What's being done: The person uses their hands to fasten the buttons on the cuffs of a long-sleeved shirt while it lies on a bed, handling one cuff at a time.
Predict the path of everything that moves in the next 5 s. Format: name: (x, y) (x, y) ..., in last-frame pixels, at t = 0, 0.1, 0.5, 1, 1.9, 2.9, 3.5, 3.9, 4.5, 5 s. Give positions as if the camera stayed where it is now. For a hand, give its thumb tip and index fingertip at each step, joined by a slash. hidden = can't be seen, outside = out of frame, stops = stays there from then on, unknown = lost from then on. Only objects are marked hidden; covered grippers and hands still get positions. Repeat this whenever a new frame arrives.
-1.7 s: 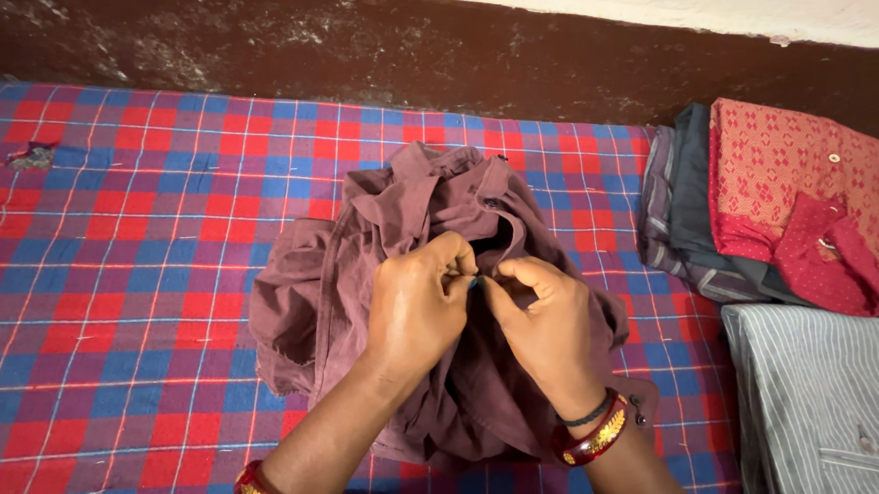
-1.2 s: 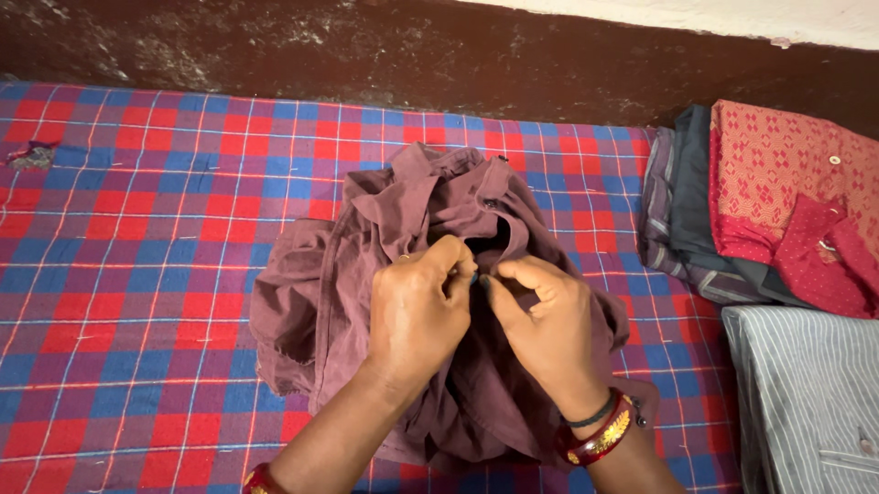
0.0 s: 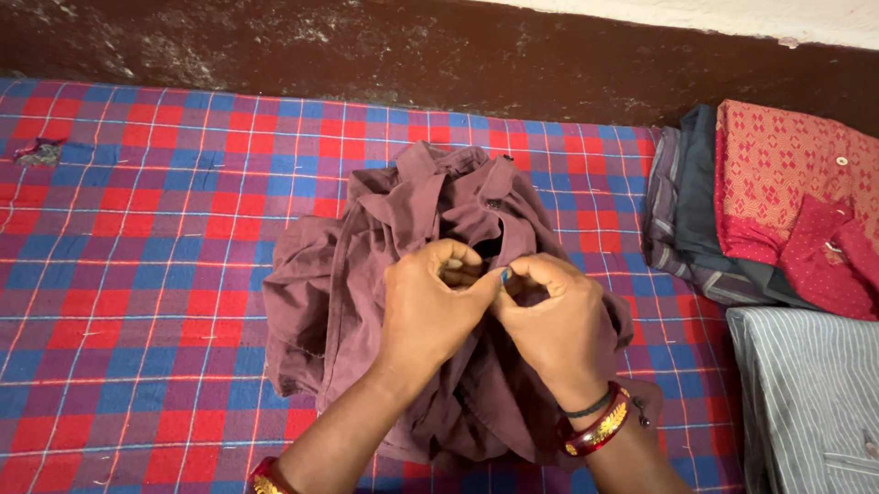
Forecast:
mauve long-sleeved shirt: (467, 340) (466, 340) (461, 316) (463, 315) (436, 303) (469, 338) (495, 345) (513, 378) (510, 385) (532, 382)
left hand: (498, 272)/(477, 265) (494, 273)/(478, 271) (472, 276)/(465, 262) (474, 274)/(449, 263) (422, 214)/(390, 168) (481, 244)/(491, 211) (518, 230)/(527, 221) (571, 315)/(534, 196) (564, 321)/(510, 202) (565, 302)/(503, 200)
right hand: (494, 283)/(510, 270) (492, 280)/(505, 271) (489, 283)/(497, 276) (503, 277)/(498, 278) (464, 300)/(477, 222) (514, 272)/(483, 225) (570, 336)/(568, 329) (626, 343)/(627, 332) (621, 339)/(614, 319) (622, 336)/(616, 318)

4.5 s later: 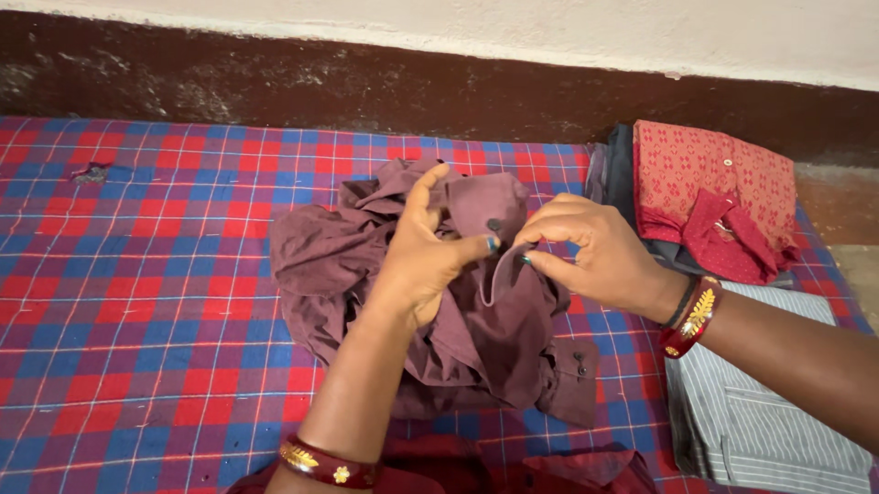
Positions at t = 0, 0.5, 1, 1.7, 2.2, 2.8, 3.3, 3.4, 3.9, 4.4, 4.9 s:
mauve long-sleeved shirt: (450, 302) (467, 299) (473, 295) (395, 280) (396, 281) (399, 281) (397, 281) stops
left hand: (487, 250)/(447, 169) (488, 237)/(443, 169) (489, 231)/(450, 170) (497, 225)/(471, 182) (499, 233)/(477, 191) (512, 239)/(514, 206) (506, 242)/(512, 217) (507, 243)/(513, 218) (499, 236)/(499, 213) (499, 233)/(492, 208) (503, 242)/(486, 191)
right hand: (528, 260)/(521, 244) (526, 255)/(520, 241) (522, 260)/(516, 250) (522, 247)/(513, 220) (524, 250)/(509, 225) (529, 246)/(527, 224) (528, 244)/(523, 231) (526, 245)/(519, 231) (522, 241)/(508, 219) (522, 236)/(517, 227) (524, 239)/(519, 235)

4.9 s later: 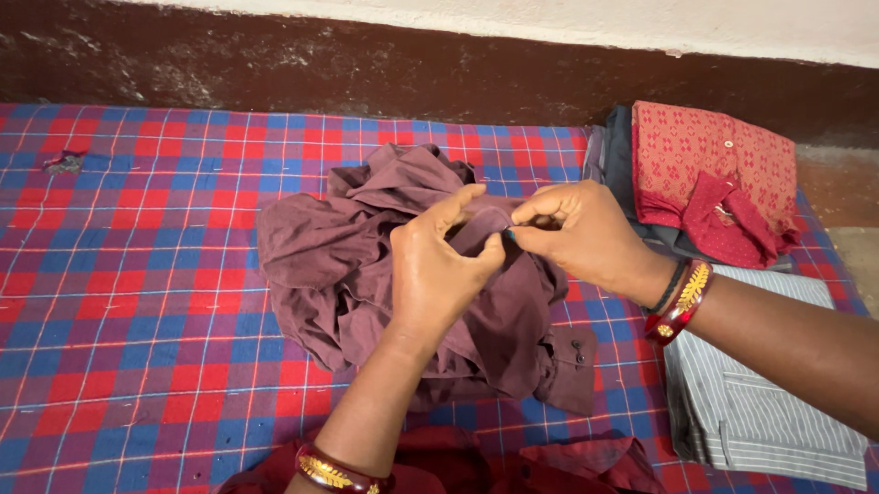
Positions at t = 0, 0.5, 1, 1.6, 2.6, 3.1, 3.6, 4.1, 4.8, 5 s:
mauve long-sleeved shirt: (382, 274) (382, 276) (386, 276) (384, 274) (392, 273) (395, 275) (391, 273) (395, 272) (444, 275) (469, 275)
left hand: (496, 237)/(479, 185) (491, 242)/(469, 200) (494, 241)/(463, 219) (492, 235)/(470, 201) (504, 248)/(467, 221) (498, 241)/(455, 225) (491, 267)/(455, 231) (493, 251)/(456, 230) (430, 209)/(361, 184) (464, 228)/(389, 185)
right hand: (518, 234)/(513, 229) (513, 238)/(505, 235) (522, 237)/(513, 230) (527, 226)/(520, 223) (525, 237)/(518, 234) (517, 250)/(508, 238) (513, 271)/(505, 257) (521, 250)/(509, 242) (565, 367)/(552, 356) (567, 348)/(544, 331)

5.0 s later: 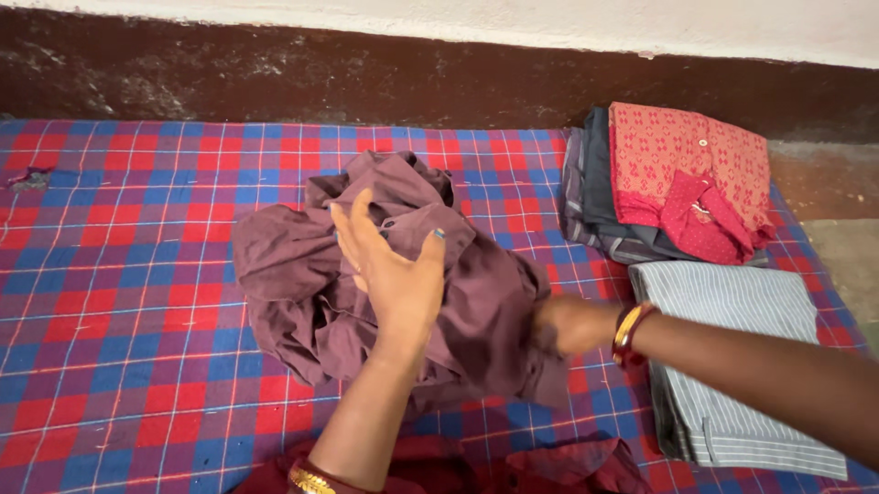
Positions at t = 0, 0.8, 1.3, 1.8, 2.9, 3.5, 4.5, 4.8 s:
mauve long-sleeved shirt: (450, 281) (386, 274) (382, 273) (369, 273) (362, 260) (361, 274) (374, 274) (374, 273)
left hand: (438, 237)/(360, 195) (510, 309)/(487, 185) (439, 238)/(428, 224) (453, 239)/(448, 217) (451, 286)/(427, 186) (466, 264)/(461, 247) (476, 245)/(465, 265) (472, 240)/(467, 262)
right hand: (549, 352)/(527, 335) (532, 194)/(526, 190) (546, 182)/(548, 172) (500, 243)/(490, 223) (539, 164)/(546, 182) (522, 194)/(525, 192) (494, 227)/(494, 229) (499, 220)/(504, 218)

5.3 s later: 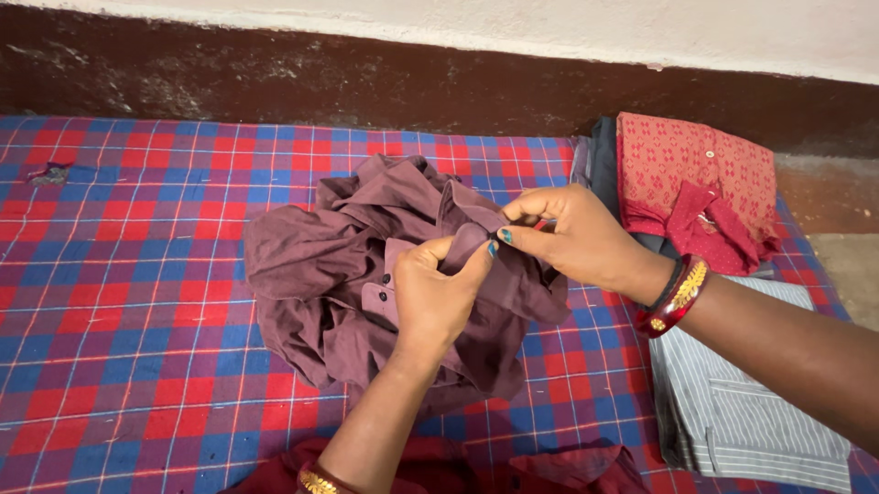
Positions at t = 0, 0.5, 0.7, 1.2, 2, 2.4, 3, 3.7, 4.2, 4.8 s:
left hand: (491, 244)/(484, 260) (488, 248)/(482, 262) (485, 247)/(475, 262) (483, 249)/(470, 242) (499, 241)/(461, 273) (489, 248)/(481, 270) (471, 243)/(469, 246) (488, 252)/(469, 275) (490, 257)/(493, 267) (496, 255)/(495, 269)
right hand: (503, 234)/(500, 234) (507, 239)/(505, 232) (509, 242)/(507, 237) (509, 244)/(502, 241) (515, 243)/(516, 229) (505, 259)/(505, 243) (502, 243)/(495, 235) (515, 242)/(507, 242) (519, 247)/(513, 247) (522, 250)/(519, 247)

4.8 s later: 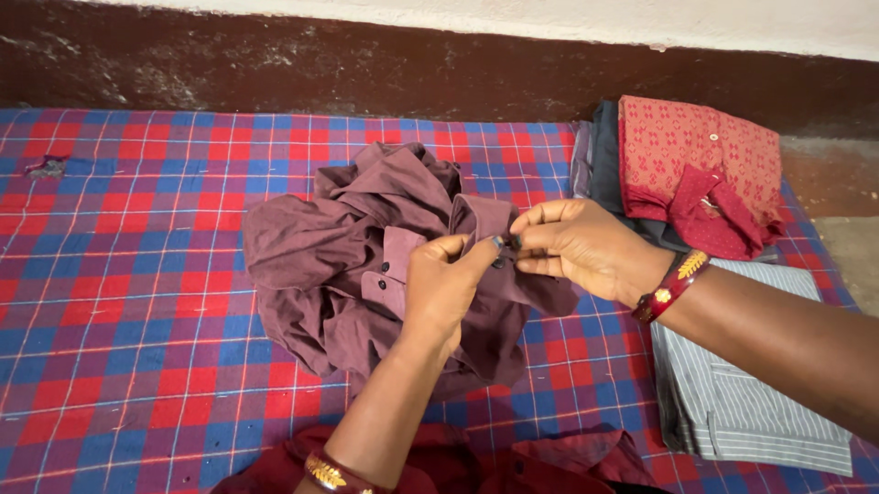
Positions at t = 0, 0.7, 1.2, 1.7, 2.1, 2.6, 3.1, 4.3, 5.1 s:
mauve long-sleeved shirt: (393, 266) (391, 267) (392, 268) (393, 269) (394, 269) (395, 270) (397, 269) (408, 251) (416, 267)
left hand: (494, 244)/(493, 259) (485, 258)/(484, 260) (489, 258)/(484, 237) (489, 253)/(477, 230) (494, 250)/(477, 217) (498, 249)/(477, 206) (502, 265)/(480, 206) (434, 303)/(418, 250) (381, 259)/(360, 171)
right hand: (520, 239)/(517, 236) (513, 249)/(511, 242) (519, 244)/(515, 241) (520, 242)/(517, 236) (522, 243)/(517, 237) (513, 232)/(510, 237) (517, 240)/(515, 243) (579, 127)/(583, 91) (622, 101)/(603, 70)

